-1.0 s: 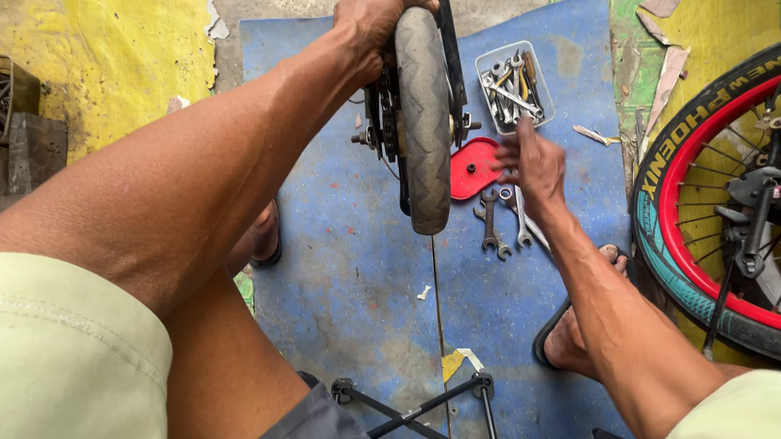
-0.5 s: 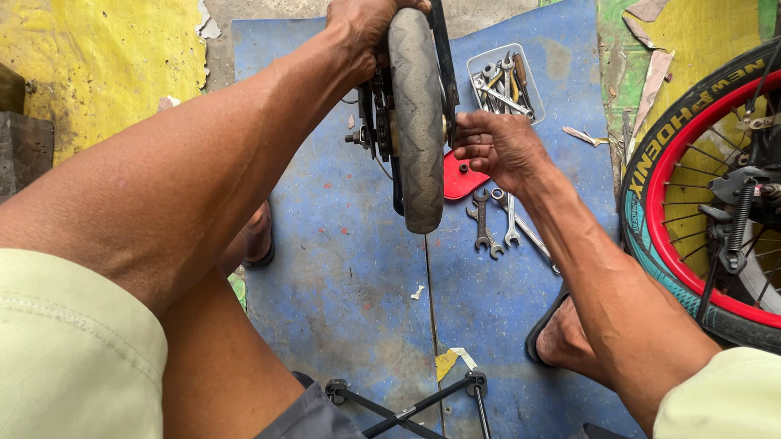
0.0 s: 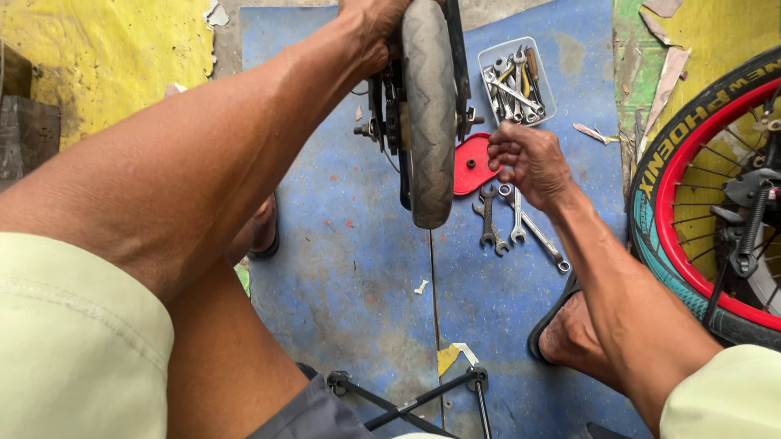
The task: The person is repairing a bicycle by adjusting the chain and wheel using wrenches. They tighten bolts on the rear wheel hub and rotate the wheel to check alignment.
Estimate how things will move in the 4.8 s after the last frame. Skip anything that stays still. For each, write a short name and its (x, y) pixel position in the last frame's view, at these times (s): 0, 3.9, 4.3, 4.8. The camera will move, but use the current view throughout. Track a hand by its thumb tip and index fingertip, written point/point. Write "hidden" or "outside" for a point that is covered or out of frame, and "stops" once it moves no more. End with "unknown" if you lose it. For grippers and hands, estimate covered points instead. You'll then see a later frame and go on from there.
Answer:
right hand: (505, 119)/(494, 141) (466, 103)/(461, 129) (462, 137)/(450, 128) (459, 141)/(446, 143)

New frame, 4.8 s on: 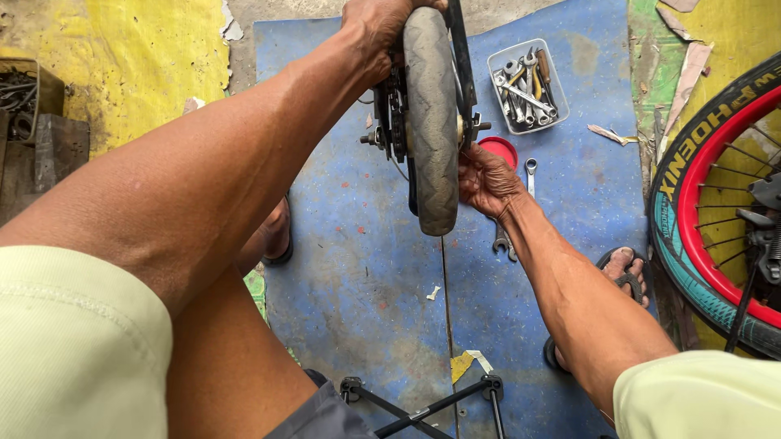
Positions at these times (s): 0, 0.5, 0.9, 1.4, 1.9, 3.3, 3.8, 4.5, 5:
square metal axle washer: (475, 126) (474, 127) (474, 126) (474, 125) (473, 129) (474, 129) (476, 130) (490, 135) (489, 143)
left hand: (442, 6)/(429, 7) (439, 7)/(429, 8) (448, 2)/(437, 4) (443, 3)/(433, 5) (438, 1)/(427, 6) (436, 3)/(430, 8) (436, 1)/(428, 5) outside/(434, 3) outside
right hand: (471, 145)/(458, 147) (470, 141)/(459, 141) (477, 113)/(477, 131) (505, 154)/(510, 163) (481, 139)/(461, 135) (500, 119)/(461, 148) (504, 122)/(465, 140) (499, 132)/(473, 140) (491, 159)/(481, 151)

